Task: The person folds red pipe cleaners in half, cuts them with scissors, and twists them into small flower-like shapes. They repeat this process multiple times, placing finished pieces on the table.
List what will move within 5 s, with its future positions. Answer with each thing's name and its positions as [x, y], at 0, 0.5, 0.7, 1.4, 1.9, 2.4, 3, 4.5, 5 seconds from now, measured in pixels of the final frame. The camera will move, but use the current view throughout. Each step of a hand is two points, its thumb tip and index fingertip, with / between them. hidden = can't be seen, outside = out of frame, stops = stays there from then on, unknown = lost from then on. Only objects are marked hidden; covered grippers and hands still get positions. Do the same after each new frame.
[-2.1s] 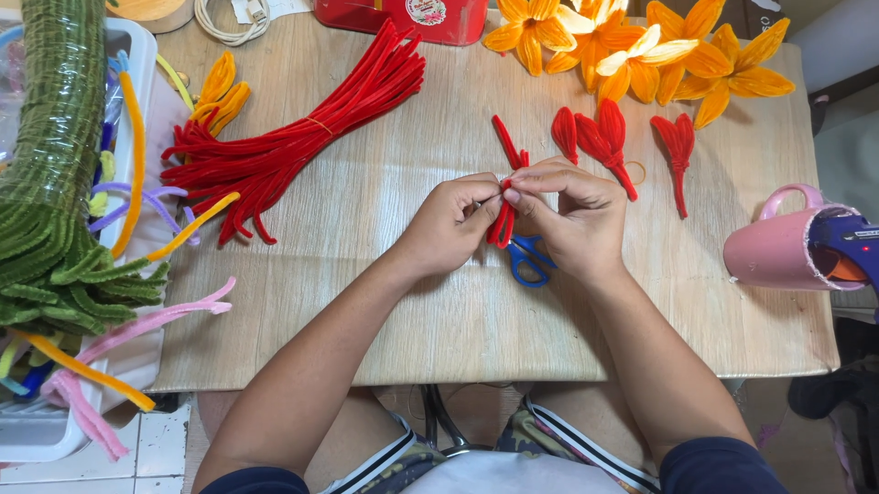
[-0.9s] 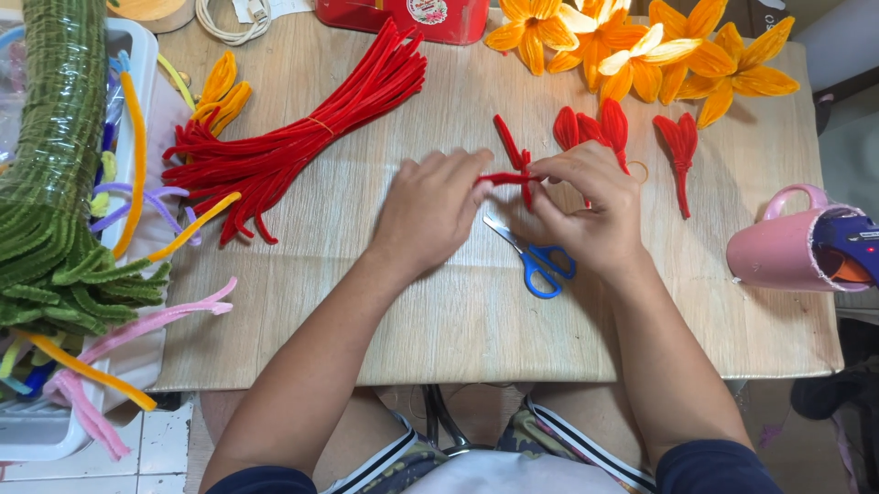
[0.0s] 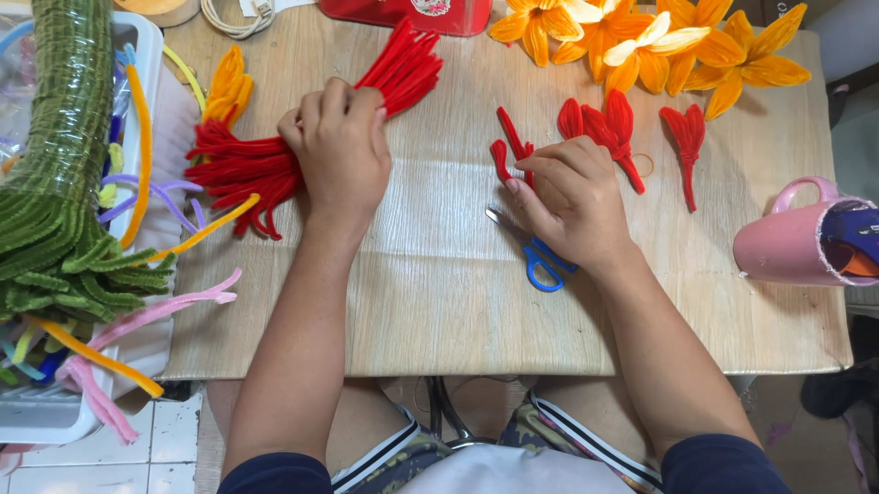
bundle of red pipe cleaners: [319, 137] [397, 152] [355, 129] [317, 119] [305, 129] [308, 123] stops
red pipe cleaner: hidden [486, 166] [499, 126] [509, 114] [587, 74] [439, 210] [525, 238] [500, 169] [488, 174]
left hand: [376, 111]/[380, 107] [451, 155]/[463, 161] [398, 122]/[414, 122] [352, 107]/[368, 103] [393, 103]/[387, 96] [414, 97]/[442, 107] [520, 187]/[541, 194] [500, 166]/[511, 154] [485, 158]/[494, 151]
right hand: [510, 181]/[519, 169] [510, 173]/[511, 175] [590, 129]/[582, 137] [655, 123]/[653, 136] [694, 123]/[688, 138] [513, 236]/[512, 226] [545, 136]/[538, 136] [500, 178]/[489, 189] [498, 182]/[485, 206]

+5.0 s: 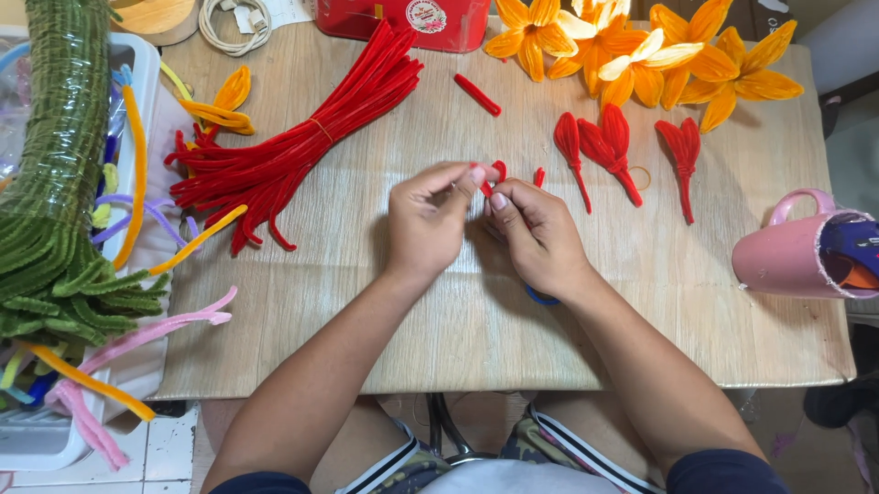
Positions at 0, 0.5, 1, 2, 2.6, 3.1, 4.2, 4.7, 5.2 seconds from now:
red pipe cleaner: [485, 187] [430, 179] [438, 202] [426, 203] [471, 224] [468, 230] [489, 215] [466, 207] [455, 220]
left hand: [481, 171]/[491, 164] [399, 106]/[410, 104] [421, 125]/[428, 129] [437, 133]/[450, 136] [495, 192]/[512, 155] [504, 206]/[514, 183] [510, 214]/[516, 244] [471, 185]/[472, 180] [358, 138]/[367, 126]
right hand: [496, 194]/[482, 218] [481, 219]/[498, 264] [479, 239]/[469, 220] [472, 254]/[457, 260] [500, 200]/[507, 195] [504, 211]/[510, 212] [516, 207]/[530, 209] [502, 205]/[527, 215] [492, 210]/[500, 193]

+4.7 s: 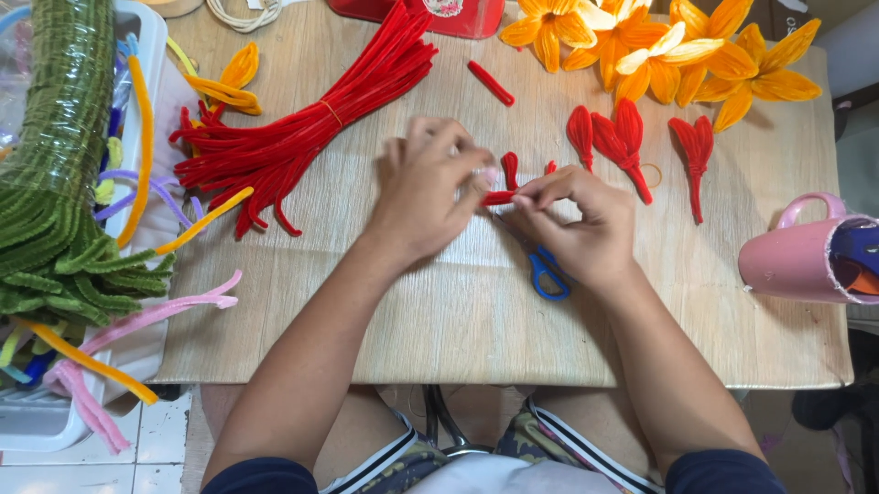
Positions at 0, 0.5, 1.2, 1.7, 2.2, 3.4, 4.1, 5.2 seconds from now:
bundle of red pipe cleaners: [315, 122] [320, 136] [405, 148] [327, 132] [297, 131] [321, 126] stops
red pipe cleaner: [499, 198] [487, 210] stops
red pipe cleaner: hidden hidden [499, 163] [500, 131] [610, 99] [506, 226] [527, 277] [548, 256]
left hand: [485, 177]/[484, 173] [368, 124]/[378, 113] [457, 150]/[471, 153] [378, 109]/[388, 91] [341, 86]/[348, 86] [505, 171]/[499, 178] [552, 211]/[554, 247] [546, 215]/[551, 242]
right hand: [515, 200]/[540, 211] [505, 204]/[514, 186] [533, 171]/[535, 172] [613, 139]/[612, 152] [784, 106]/[765, 127] [606, 155]/[599, 167] [558, 184]/[563, 190] [549, 175]/[548, 178]

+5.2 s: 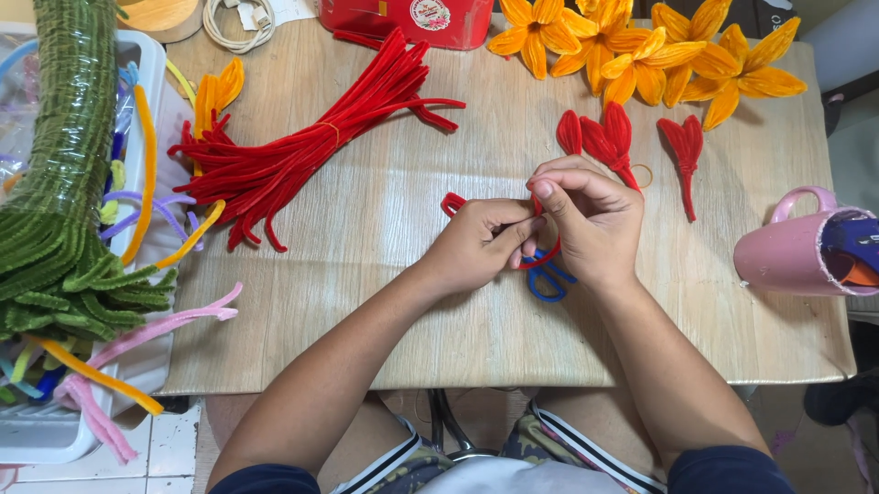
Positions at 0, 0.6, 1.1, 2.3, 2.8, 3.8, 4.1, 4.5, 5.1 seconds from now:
red pipe cleaner: [452, 204] [452, 204] [452, 204] [452, 204] [471, 222] [517, 187] [515, 187] [510, 199] [512, 207]
red pipe cleaner: [540, 259] [515, 282] [508, 261] [587, 181] [440, 93] [456, 139] [470, 145] [466, 143] [465, 136]
left hand: [537, 219]/[542, 246] [542, 210]/[560, 217] [530, 198]/[542, 223] [535, 229]/[515, 260] [460, 154]/[471, 142] [487, 188]/[492, 192] [492, 188]/[495, 198] [486, 178]/[490, 191] [481, 178]/[486, 157]
right hand: [537, 180]/[535, 183] [542, 185]/[536, 198] [534, 186]/[528, 195] [647, 131]/[644, 143] [484, 220]/[482, 204] [513, 193]/[520, 193] [515, 192]/[521, 193] [507, 196]/[509, 198] [534, 190]/[511, 194]

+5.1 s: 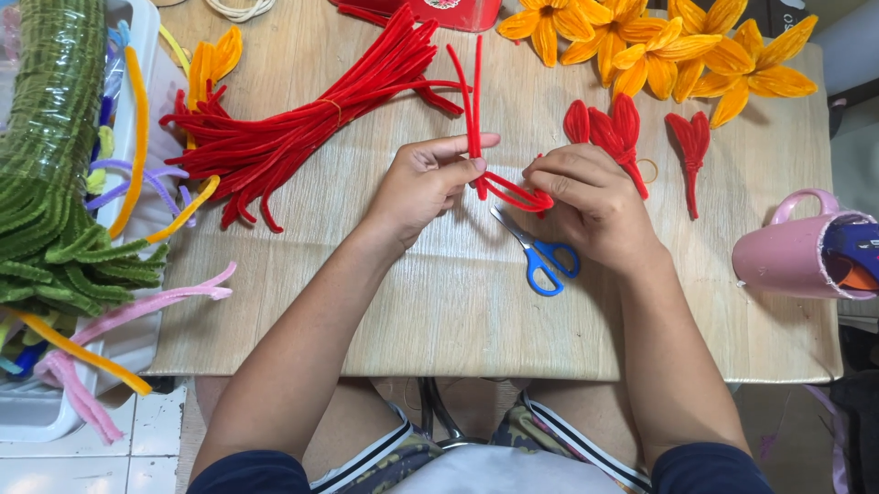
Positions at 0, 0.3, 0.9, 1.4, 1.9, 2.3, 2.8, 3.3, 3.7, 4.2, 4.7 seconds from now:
red pipe cleaner: [518, 196] [513, 203] [508, 191] [522, 200] [522, 203] [521, 197] [517, 201] [517, 208] [521, 217] [515, 208] [484, 179]
red pipe cleaner: [472, 121] [479, 128] [464, 126] [450, 128] [448, 126] [456, 130] [454, 132] [457, 136] [457, 134] [458, 135] [434, 102]
left hand: [487, 165]/[492, 144] [490, 170]/[497, 159] [494, 179]/[496, 161] [488, 163]/[486, 151] [491, 159]/[489, 146] [507, 183]/[505, 160] [505, 185]/[503, 164] [506, 190]/[507, 169] [507, 190]/[510, 170] [507, 189]/[509, 168] [468, 135]/[470, 128]
right hand: [542, 180]/[519, 183] [542, 185]/[520, 187] [535, 183]/[522, 177] [513, 198]/[515, 174] [530, 183]/[516, 183] [525, 181]/[521, 183] [530, 188]/[526, 186] [522, 194]/[523, 198] [526, 209]/[521, 196] [513, 202]/[508, 164] [570, 160]/[554, 161]

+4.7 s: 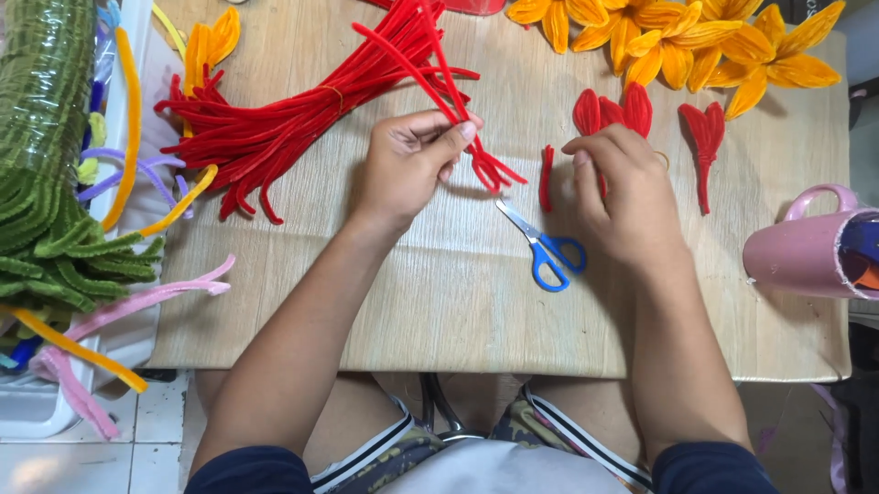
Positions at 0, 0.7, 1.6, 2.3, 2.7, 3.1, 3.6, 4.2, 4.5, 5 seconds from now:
thin folded red pipe cleaner: [545, 178] [546, 191] [507, 213] [496, 213] hidden hidden hidden hidden hidden hidden
red pipe cleaner: [490, 170] [499, 205] [518, 212] [507, 215] hidden hidden hidden [534, 197] [540, 235] [520, 234]
red pipe cleaner: [439, 89] [482, 112] [495, 131] [493, 129] [493, 133] [475, 128] [473, 115] [490, 123] [493, 113] [473, 101]
left hand: [475, 125]/[476, 117] [496, 149]/[498, 154] [521, 168]/[522, 166] [513, 161]/[514, 155] [520, 164]/[520, 157] [512, 169]/[511, 170] [521, 178]/[526, 170] [512, 174]/[511, 155] [522, 170]/[524, 155] [479, 124]/[492, 130]
right hand: [579, 152]/[563, 152] [545, 185]/[535, 176] [527, 175]/[529, 188] [515, 193]/[521, 199] [518, 191]/[505, 199] [529, 190]/[526, 196] [524, 189]/[514, 206] [507, 189]/[519, 151] [533, 178]/[543, 209] [505, 187]/[505, 220]

